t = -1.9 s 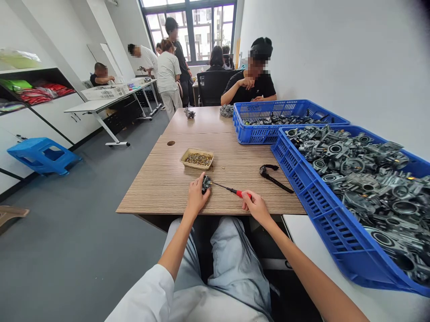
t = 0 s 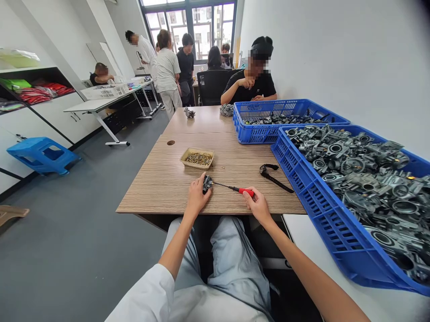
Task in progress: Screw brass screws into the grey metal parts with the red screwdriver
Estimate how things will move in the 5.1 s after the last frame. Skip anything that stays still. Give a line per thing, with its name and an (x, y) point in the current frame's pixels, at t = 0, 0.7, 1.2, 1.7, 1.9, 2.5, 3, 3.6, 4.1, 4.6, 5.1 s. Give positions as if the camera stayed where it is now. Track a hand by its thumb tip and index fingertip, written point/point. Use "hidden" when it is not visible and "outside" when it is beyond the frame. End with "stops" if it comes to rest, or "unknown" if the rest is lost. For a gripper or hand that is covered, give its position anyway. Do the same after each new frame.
right hand: (243, 192)/(244, 194) (248, 188)/(246, 197) (248, 188)/(245, 196) (248, 188)/(245, 196) (248, 187)/(246, 196) (249, 187)/(246, 196) (247, 188)/(246, 197) (243, 193)/(243, 195) (242, 192)/(244, 196) (243, 192)/(245, 204) (245, 190)/(244, 200)

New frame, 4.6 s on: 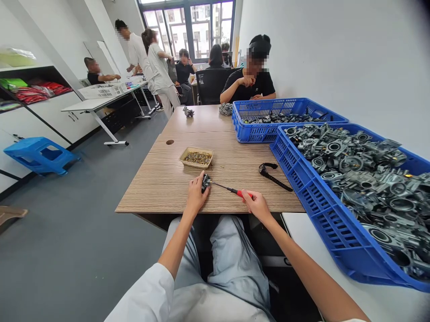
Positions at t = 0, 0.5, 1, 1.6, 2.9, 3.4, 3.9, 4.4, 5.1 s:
left hand: (208, 186)/(204, 171) (208, 187)/(204, 171) (208, 187)/(204, 172) (208, 187)/(204, 172) (209, 184)/(204, 178) (209, 185)/(205, 181) stops
right hand: (242, 191)/(244, 203) (244, 189)/(243, 199) (246, 188)/(244, 198) (253, 186)/(249, 197) (246, 189)/(245, 198) (245, 190)/(244, 199) stops

